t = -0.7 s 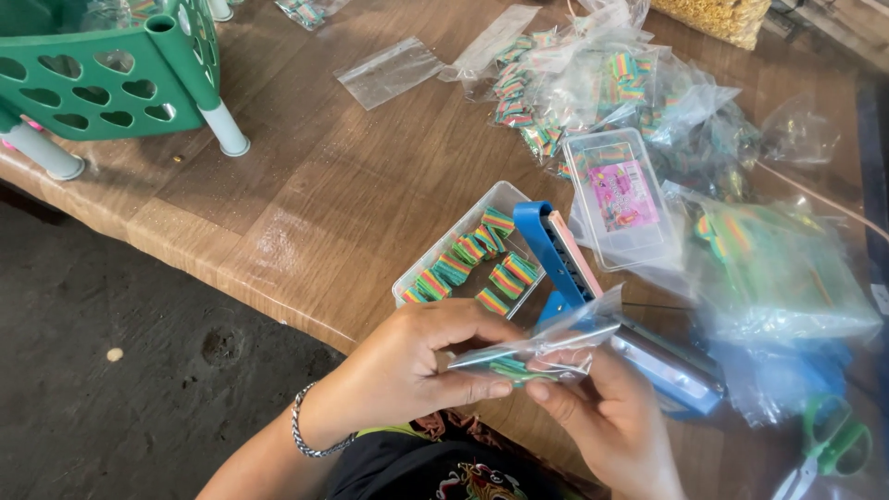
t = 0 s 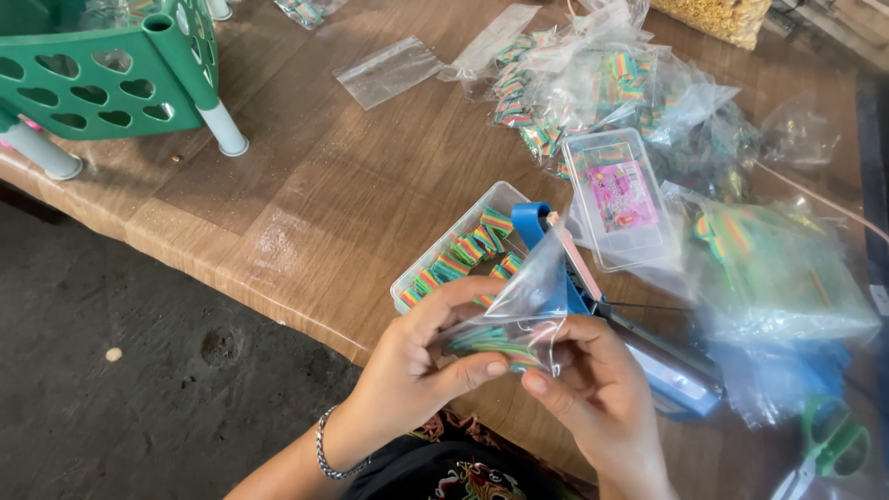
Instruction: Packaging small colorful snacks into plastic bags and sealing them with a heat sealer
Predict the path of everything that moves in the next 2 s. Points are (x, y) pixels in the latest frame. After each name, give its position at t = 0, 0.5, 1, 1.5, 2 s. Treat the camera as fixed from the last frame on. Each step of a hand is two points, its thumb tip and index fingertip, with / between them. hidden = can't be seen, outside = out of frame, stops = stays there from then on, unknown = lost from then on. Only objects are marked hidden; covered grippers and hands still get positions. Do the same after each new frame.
small clear plastic bag of rainbow candy: (508, 322) (501, 317) (499, 320) (395, 146) (435, 140)
left hand: (503, 366)/(501, 291) (492, 351)/(467, 251) (490, 365)/(469, 259) (399, 143)/(356, 83) (395, 168)/(374, 128)
right hand: (532, 376)/(542, 337) (531, 368)/(521, 326) (518, 364)/(509, 349) (623, 413)/(622, 364) (706, 440)/(706, 393)

